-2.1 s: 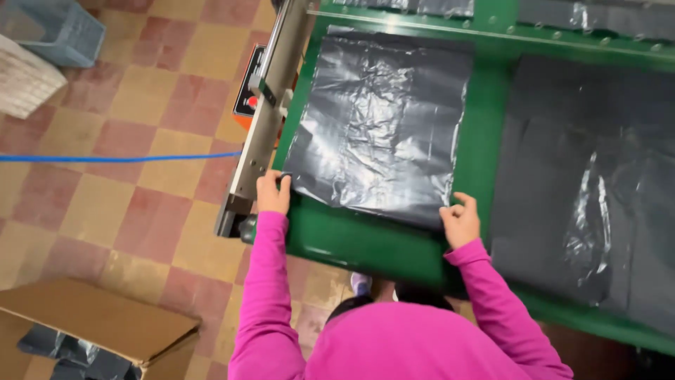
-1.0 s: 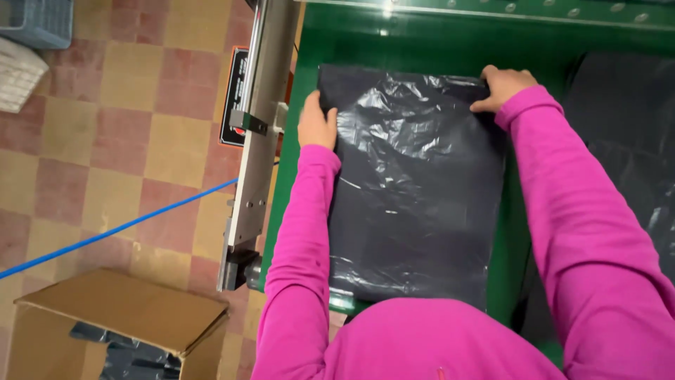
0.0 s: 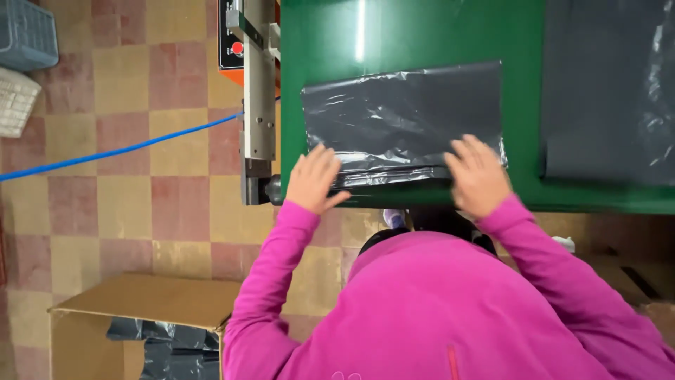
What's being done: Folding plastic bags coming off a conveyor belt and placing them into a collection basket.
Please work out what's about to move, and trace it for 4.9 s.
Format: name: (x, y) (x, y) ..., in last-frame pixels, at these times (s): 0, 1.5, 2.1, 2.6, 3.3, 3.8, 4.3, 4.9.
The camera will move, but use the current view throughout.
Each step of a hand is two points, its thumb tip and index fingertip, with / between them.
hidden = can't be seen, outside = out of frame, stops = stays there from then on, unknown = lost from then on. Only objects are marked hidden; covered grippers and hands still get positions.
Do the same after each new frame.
black plastic bag: (403, 125) (401, 83) stops
black plastic bag: (610, 90) (527, 81) (532, 77) (536, 29) (570, 52) (577, 65) (621, 79) (665, 85)
left hand: (344, 185)/(330, 152) (508, 135)/(507, 121) outside outside outside (563, 26)/outside (654, 94)/(633, 95) (663, 19)/(630, 13)
right hand: (453, 178)/(441, 155) outside outside outside outside outside (631, 141)/(625, 117) outside

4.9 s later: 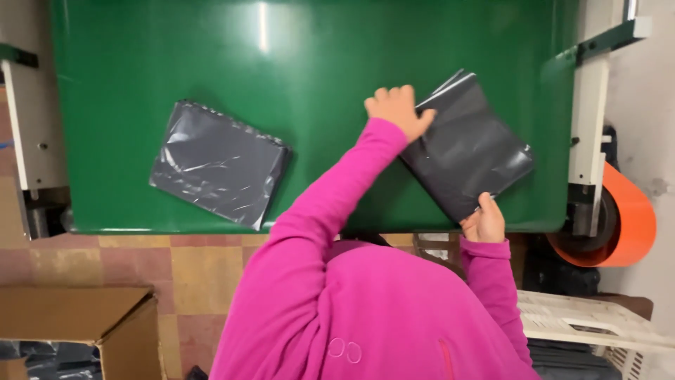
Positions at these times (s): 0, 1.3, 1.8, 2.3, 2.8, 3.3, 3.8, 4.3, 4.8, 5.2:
black plastic bag: (467, 146) (217, 162) (264, 260) outside outside outside outside hidden hidden hidden
black plastic bag: hidden hidden hidden hidden hidden hidden (142, 154) (142, 154) (149, 216) (193, 120)
black plastic bag: hidden hidden hidden hidden hidden hidden (387, 266) (387, 266) (374, 257) (469, 99)
left hand: (427, 113)/(407, 102) (221, 139)/(175, 116) (243, 227)/(240, 209) outside outside outside (377, 332)/(375, 321) (209, 274)/(223, 260) (133, 322)/(138, 298) (73, 39)/(92, 32)
right hand: (484, 192)/(471, 182) (237, 208)/(234, 173) (276, 235)/(300, 191) outside outside outside (476, 378)/(469, 357) (420, 275)/(403, 253) (458, 293)/(457, 270) (354, 119)/(329, 119)

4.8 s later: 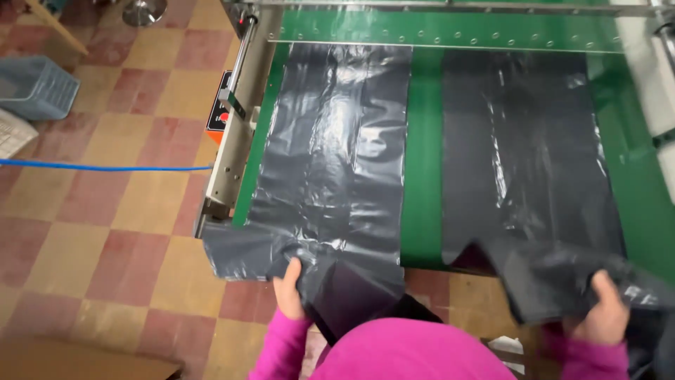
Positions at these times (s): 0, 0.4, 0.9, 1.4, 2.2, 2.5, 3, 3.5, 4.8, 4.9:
black plastic bag: (332, 179) (344, 148) (338, 128) (345, 158) (345, 154) (353, 165) (364, 188) (380, 205) (339, 183) (339, 183)
black plastic bag: (533, 179) (537, 193) (537, 193) (537, 193) (537, 193) (537, 193) (537, 193) (537, 193) (461, 188) (459, 191)
left hand: (293, 260)/(296, 247) (320, 79)/(322, 81) (259, 177)/(250, 178) (276, 152)/(266, 156) (307, 102)/(297, 88) (305, 128)/(328, 136) (300, 193)/(289, 169) (344, 256)/(344, 247) (453, 116)/(447, 100) (457, 112)/(452, 99)
right hand: (582, 276)/(576, 262) (468, 154)/(447, 156) (395, 190)/(401, 184) (422, 178)/(430, 171) (378, 96)/(387, 88) (380, 117)/(381, 112) (417, 224)/(410, 215) (360, 259)/(348, 237) (586, 198)/(597, 187) (586, 187)/(598, 174)

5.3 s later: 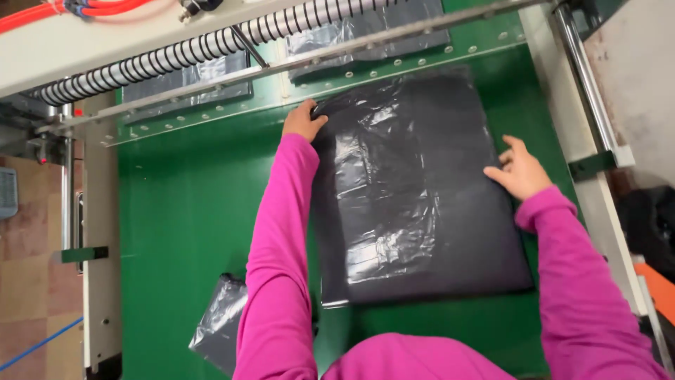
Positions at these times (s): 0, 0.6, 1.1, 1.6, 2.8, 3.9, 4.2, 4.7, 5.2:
black plastic bag: (411, 190) (406, 198) (411, 281) (396, 328) outside outside outside outside outside
left hand: (327, 120)/(316, 108) (406, 195)/(395, 176) (282, 223)/(318, 216) (342, 367)/(343, 357) outside/(423, 367) (250, 367)/(234, 347) outside outside outside
right hand: (487, 169)/(508, 136) (454, 108)/(466, 98) (508, 327)/(497, 319) outside/(374, 366) outside outside outside outside outside

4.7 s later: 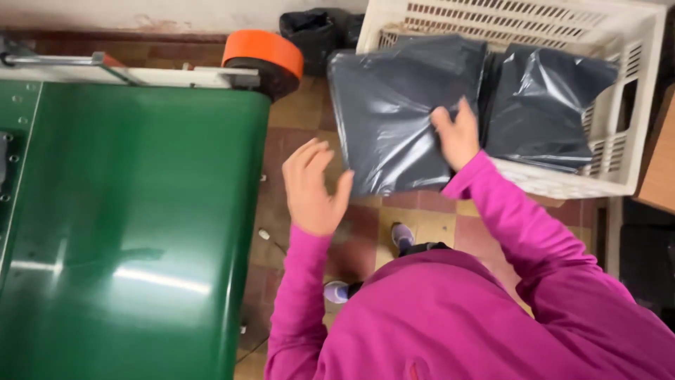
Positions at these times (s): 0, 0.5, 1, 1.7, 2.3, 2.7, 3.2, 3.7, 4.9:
black plastic bag: (406, 118) (430, 76) (401, 94) hidden hidden hidden hidden hidden hidden
black plastic bag: hidden hidden hidden outside outside (131, 265) (131, 378) stops
left hand: (349, 175)/(331, 155) (420, 146)/(420, 116) (412, 156)/(417, 127) (246, 347)/(245, 338) outside outside outside outside outside
right hand: (434, 116)/(437, 102) (463, 74)/(477, 53) (382, 73)/(376, 41) (244, 229)/(241, 220) (235, 263)/(242, 248) (243, 201)/(233, 183) (89, 314)/(92, 318) (146, 359)/(141, 345) outside

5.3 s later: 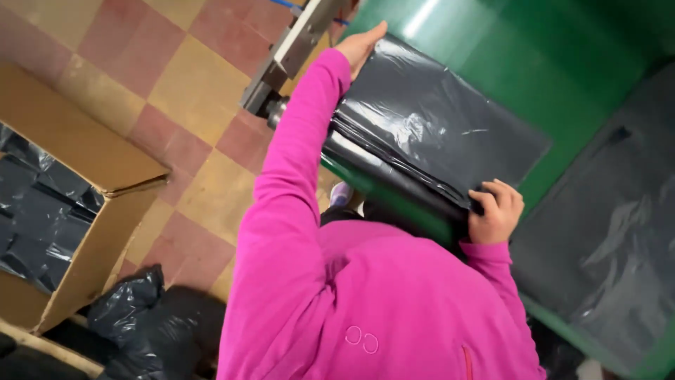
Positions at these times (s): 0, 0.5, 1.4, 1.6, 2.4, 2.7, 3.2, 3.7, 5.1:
black plastic bag: (438, 132) (430, 149) (430, 170) (472, 182) outside stops
black plastic bag: (612, 232) (612, 232) (612, 232) (612, 232) (661, 162) (631, 148) (627, 135) (600, 212) (582, 259)
left hand: (377, 23)/(380, 19) (338, 156)/(349, 140) (376, 110)/(360, 97) (435, 124)/(441, 96) (615, 59)/(618, 42) (592, 37)/(597, 17) (607, 101)/(595, 104) (547, 103)/(531, 112) (592, 235)/(590, 226)
right hand: (477, 199)/(474, 192) (418, 209)/(427, 181) (429, 201)/(417, 194) (501, 262)/(496, 253) (655, 235)/outside outside outside (600, 279)/(602, 268) (557, 297)/(552, 291)

